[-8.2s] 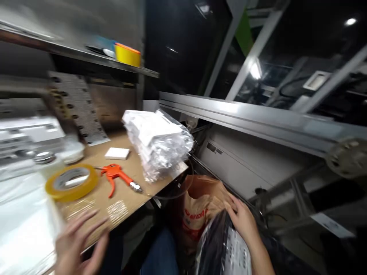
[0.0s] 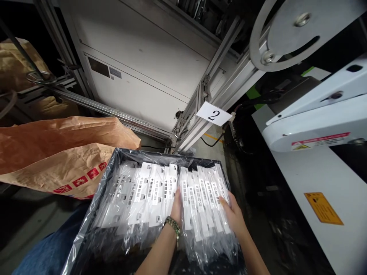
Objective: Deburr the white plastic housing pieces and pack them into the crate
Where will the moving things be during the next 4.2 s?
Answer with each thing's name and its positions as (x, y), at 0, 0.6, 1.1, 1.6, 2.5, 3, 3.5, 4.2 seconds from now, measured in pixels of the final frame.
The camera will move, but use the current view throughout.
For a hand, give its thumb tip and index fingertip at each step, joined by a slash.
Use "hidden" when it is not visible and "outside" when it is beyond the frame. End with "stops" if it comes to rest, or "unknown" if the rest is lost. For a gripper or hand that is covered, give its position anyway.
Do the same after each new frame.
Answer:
bundle of bagged white housings: (203, 202) (200, 200) (200, 196) (201, 202) stops
left hand: (183, 185)/(186, 186) (191, 194)/(183, 186) (193, 231)/(199, 200) (141, 216)/(137, 196) (133, 192)/(130, 183) (139, 191)/(128, 178) (131, 192)/(130, 180) (143, 177)/(147, 167)
right hand: (222, 196)/(223, 189) (208, 196)/(218, 190) (206, 193)/(210, 186) (167, 232)/(169, 230) unknown

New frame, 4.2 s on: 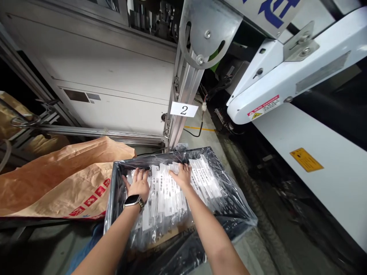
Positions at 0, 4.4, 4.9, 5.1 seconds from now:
left hand: (146, 180)/(148, 171) (163, 206)/(161, 195) (161, 217)/(164, 197) (161, 216)/(161, 195)

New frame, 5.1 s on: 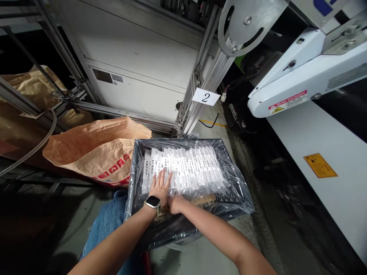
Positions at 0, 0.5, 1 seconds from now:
left hand: (169, 191)/(171, 174) (172, 193)/(174, 179) (175, 190)/(177, 178)
right hand: (164, 210)/(165, 203) (172, 184)/(175, 178) (175, 185)/(178, 178)

